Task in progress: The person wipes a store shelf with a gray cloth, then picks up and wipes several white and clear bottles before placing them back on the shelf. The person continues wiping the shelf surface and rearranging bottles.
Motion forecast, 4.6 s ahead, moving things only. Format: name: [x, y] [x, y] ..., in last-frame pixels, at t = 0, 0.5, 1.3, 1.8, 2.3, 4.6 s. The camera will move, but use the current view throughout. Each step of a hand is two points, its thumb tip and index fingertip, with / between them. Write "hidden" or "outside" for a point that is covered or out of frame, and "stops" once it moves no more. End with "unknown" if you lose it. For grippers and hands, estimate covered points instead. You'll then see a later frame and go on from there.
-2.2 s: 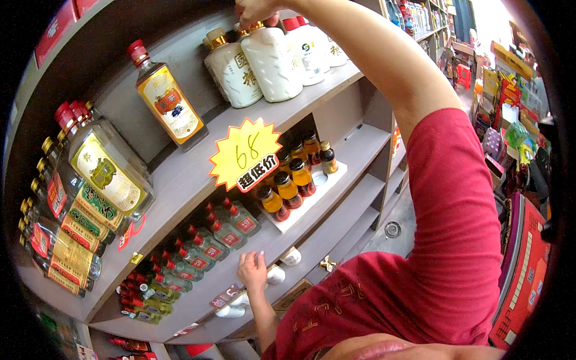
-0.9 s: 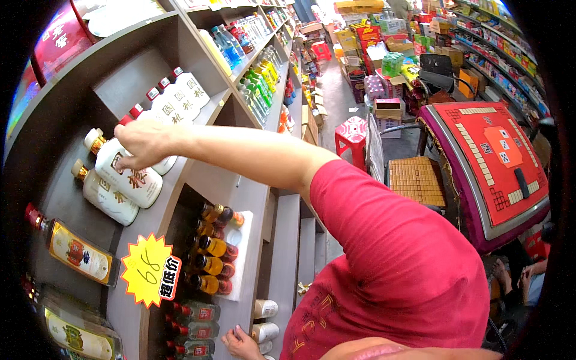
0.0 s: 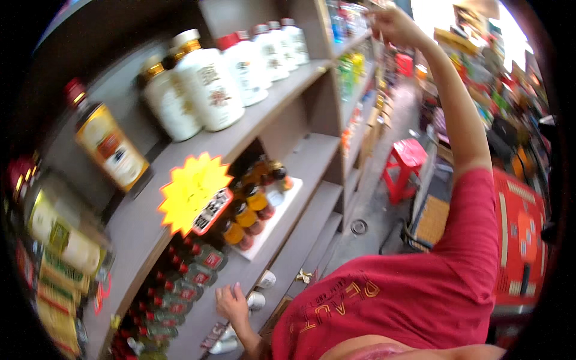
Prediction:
left hand: [238, 287]/[232, 290] [237, 288]/[231, 289] [236, 287]/[231, 289] [237, 288]/[232, 290] [235, 290]/[230, 294] [223, 286]/[219, 293]
right hand: [366, 30]/[359, 22] [246, 94]/[257, 91] [314, 245]/[311, 239] [282, 278]/[278, 273] [343, 279]/[342, 273] [437, 142]/[433, 136]

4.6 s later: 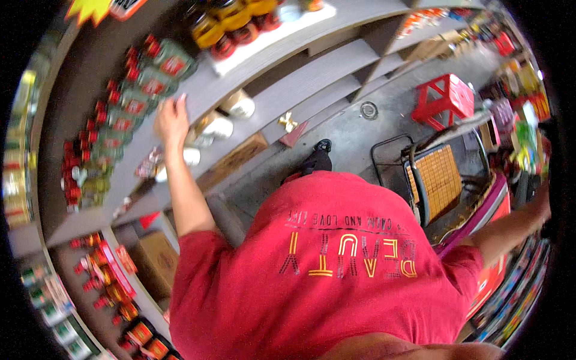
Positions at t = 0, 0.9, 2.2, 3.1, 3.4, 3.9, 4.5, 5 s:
left hand: [183, 96]/[176, 103] [192, 100]/[185, 106] stops
right hand: [517, 123]/[515, 112] [220, 105]/[220, 93] unknown

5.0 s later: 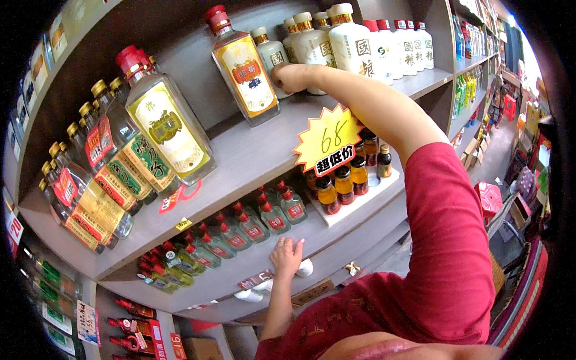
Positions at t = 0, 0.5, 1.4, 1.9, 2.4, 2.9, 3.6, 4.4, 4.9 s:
white liquor bottle with gold neck: [304, 268] [304, 268] [306, 269] [337, 273] [435, 160] [326, 56] [293, 70] [287, 74] [284, 73]
right hand: [286, 87]/[284, 86] [396, 103]/[392, 101] [287, 260]/[279, 251] [334, 267]/[332, 254] [437, 104]/[422, 76] outside [273, 31]/[276, 29] [263, 33]/[276, 30] [260, 39]/[262, 30]

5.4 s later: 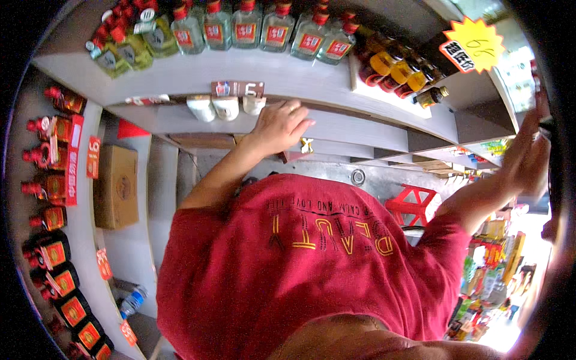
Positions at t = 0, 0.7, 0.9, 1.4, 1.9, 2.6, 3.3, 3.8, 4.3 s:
white liquor bottle with gold neck: [254, 103] [254, 103] [254, 103] [276, 127] [519, 154] hidden hidden hidden hidden
left hand: [309, 122]/[299, 116] [225, 92]/[222, 86] [230, 92]/[225, 83] [224, 95]/[220, 90] [310, 140]/[316, 129] [260, 149]/[253, 141] [249, 136]/[241, 132] [252, 131]/[245, 125] [258, 142]/[252, 136]
right hand: [488, 153]/[498, 140] [262, 93]/[261, 81] [259, 88]/[260, 77] [285, 129]/[292, 121] unknown

